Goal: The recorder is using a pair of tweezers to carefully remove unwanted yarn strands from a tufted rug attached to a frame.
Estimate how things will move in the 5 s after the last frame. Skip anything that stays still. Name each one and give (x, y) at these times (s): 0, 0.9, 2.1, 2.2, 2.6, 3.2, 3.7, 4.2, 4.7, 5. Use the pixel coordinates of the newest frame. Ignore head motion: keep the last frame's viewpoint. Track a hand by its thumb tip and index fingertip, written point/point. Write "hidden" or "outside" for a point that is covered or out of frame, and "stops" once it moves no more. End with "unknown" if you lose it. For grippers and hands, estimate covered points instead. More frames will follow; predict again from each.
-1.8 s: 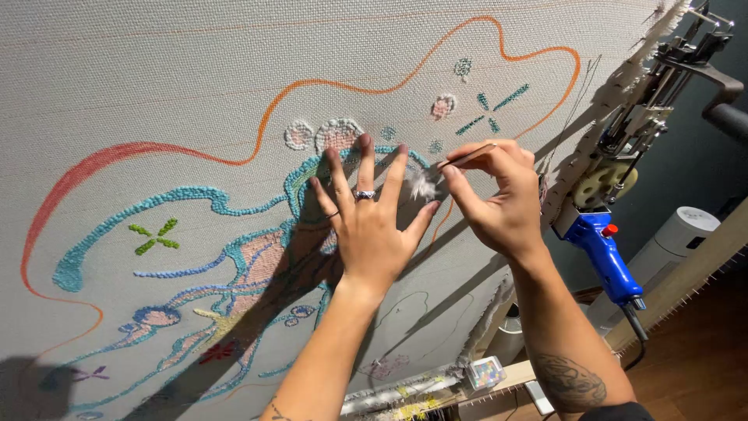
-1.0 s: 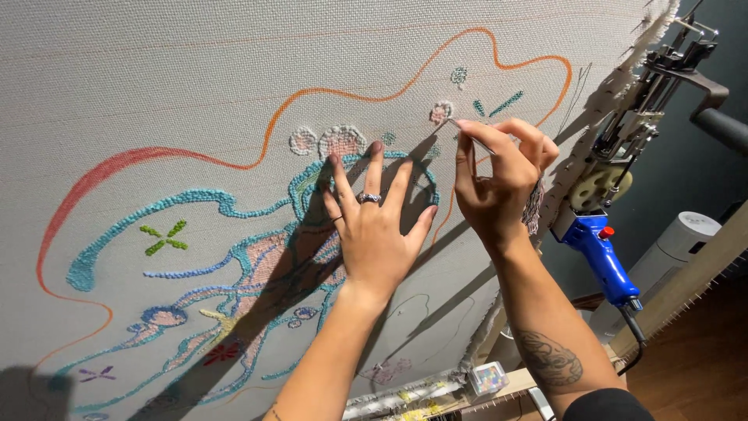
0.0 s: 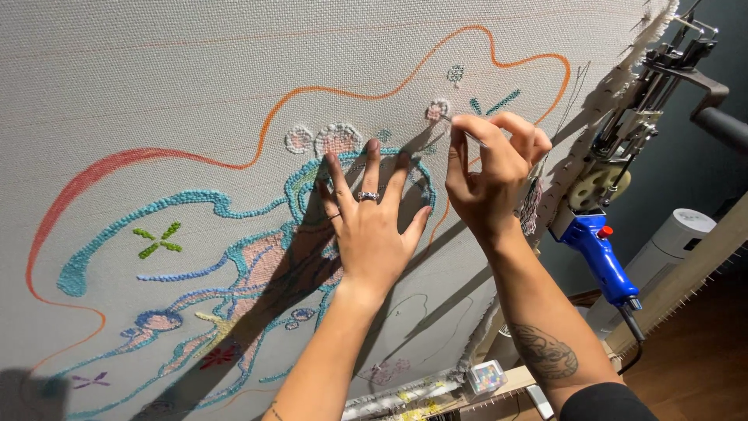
metal tweezers: (463, 129) (480, 131) (488, 133) (475, 129) (512, 133) (506, 132) (486, 125) (473, 121) (478, 128) (470, 121)
right hand: (459, 126)/(453, 120) (462, 123)/(466, 118) (471, 124)/(476, 116) (458, 121)/(462, 115) (496, 119)/(503, 117) (485, 119)/(489, 115) (474, 116)/(473, 113) (457, 113)/(458, 106) (465, 117)/(467, 109) (458, 111)/(452, 103)

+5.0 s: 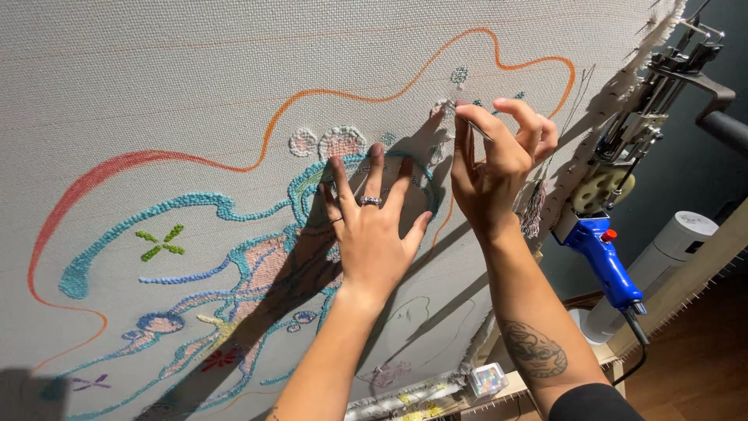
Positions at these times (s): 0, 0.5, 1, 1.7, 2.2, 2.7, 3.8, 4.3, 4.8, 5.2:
metal tweezers: (473, 124) (485, 125) (504, 124) (495, 123) (487, 127) (470, 125) (512, 125) (485, 126) (475, 126) (469, 127)
left hand: (429, 216)/(412, 168) (428, 217)/(411, 168) (428, 218)/(412, 165) (428, 219)/(411, 168) (429, 218)/(411, 167) (434, 217)/(414, 169) (456, 112)/(454, 95) (452, 150)/(435, 160) (432, 126)/(420, 111) (430, 127)/(422, 106)
right hand: (462, 113)/(456, 106) (467, 115)/(469, 109) (486, 110)/(484, 101) (478, 114)/(476, 104) (474, 111)/(469, 108) (458, 112)/(452, 109) (489, 116)/(493, 112) (465, 121)/(469, 115) (464, 118)/(462, 111) (453, 119)/(456, 113)

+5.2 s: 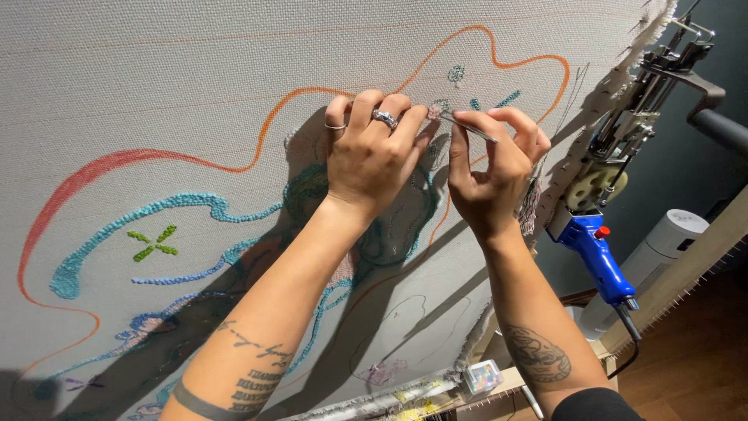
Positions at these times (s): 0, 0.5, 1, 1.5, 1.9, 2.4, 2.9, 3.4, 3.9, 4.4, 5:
metal tweezers: (470, 127) (480, 133) (485, 138) (461, 131) (455, 134) (453, 134) (469, 135) (482, 146) (469, 127) (462, 126) (457, 124)
left hand: (430, 128)/(423, 107) (422, 128)/(419, 107) (427, 127)/(418, 107) (427, 129)/(418, 106) (426, 129)/(419, 107) (424, 130)/(418, 111) (423, 138)/(419, 112) (424, 139)/(417, 114) (421, 142)/(417, 114) stops
right hand: (454, 120)/(457, 114) (461, 124)/(465, 117) (472, 127)/(471, 122) (453, 120)/(447, 115) (444, 128)/(448, 119) (441, 124)/(444, 119) (455, 121)/(459, 114) (458, 136)/(465, 132) (451, 117)/(456, 116) (448, 117)/(452, 111) (443, 118)/(444, 112)

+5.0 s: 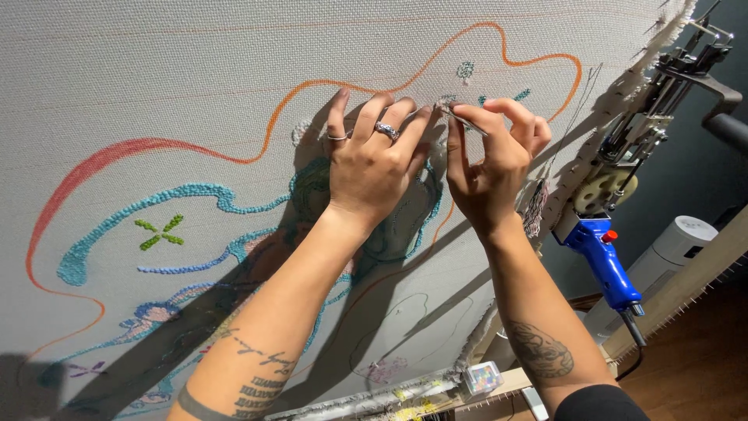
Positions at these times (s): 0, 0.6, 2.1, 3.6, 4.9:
metal tweezers: (466, 122) (463, 123) (473, 127) (467, 149) (468, 132)
pale pink and white yarn tuft: (443, 106) (442, 109) (441, 110) (430, 126) (438, 113)
right hand: (453, 115)/(454, 109) (452, 113)/(451, 107) (455, 117)/(459, 113) (448, 135)/(449, 131) (451, 122)/(452, 117)

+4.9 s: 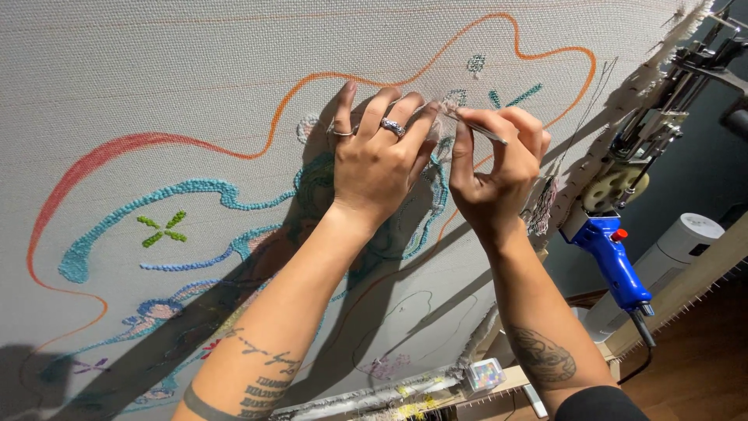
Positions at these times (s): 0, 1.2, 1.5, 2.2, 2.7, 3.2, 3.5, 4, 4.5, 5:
metal tweezers: (479, 129) (477, 126) (477, 142) (483, 127) (487, 147) (480, 152) (491, 145) (494, 130) (478, 132) (491, 162)
pale pink and white yarn tuft: (448, 109) (446, 109) (439, 125) (448, 116) (443, 129) (438, 137) (449, 155) hidden hidden hidden
left hand: (437, 131)/(434, 106) (435, 130)/(432, 108) (434, 130)/(433, 106) (438, 130)/(426, 108) (437, 133)/(425, 111) (435, 135)/(428, 105) (439, 138)/(435, 134) (477, 187)/(431, 181) (439, 160)/(433, 154) (451, 153)/(459, 138)
right hand: (461, 118)/(462, 112) (457, 118)/(461, 112) (458, 128)/(459, 124) (464, 119)/(469, 109) (464, 130)/(468, 125) (457, 149)/(459, 134) (468, 145)/(470, 139) (471, 123)/(474, 114) (464, 120)/(458, 115) (470, 157)/(472, 153)

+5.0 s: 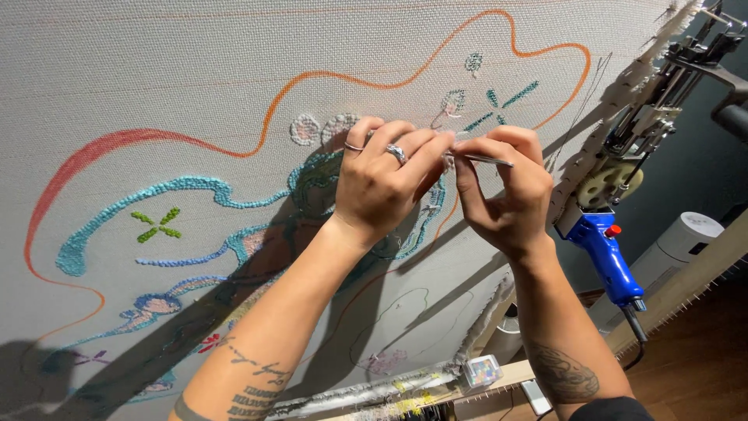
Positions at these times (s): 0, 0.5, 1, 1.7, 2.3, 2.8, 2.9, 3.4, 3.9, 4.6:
metal tweezers: (482, 158) (492, 130) (490, 139) (484, 140) (477, 124) (478, 121) (475, 120) (488, 128) (478, 143) (483, 127)
left hand: (442, 148)/(450, 133) (475, 242)/(437, 204) (438, 153)/(429, 139) (433, 139)/(429, 125) (434, 134)/(426, 116) (434, 134)/(424, 119) (432, 135)/(423, 120) (430, 137)/(421, 122) (430, 137)/(419, 122) (426, 142)/(418, 122)
right hand: (460, 152)/(462, 148) (471, 122)/(470, 114) (471, 128)/(465, 124) (465, 126)/(457, 122) (461, 114)/(455, 107) (459, 113)/(459, 105) (458, 109)/(455, 103) (469, 116)/(468, 110) (463, 130)/(457, 126) (464, 115)/(463, 109)

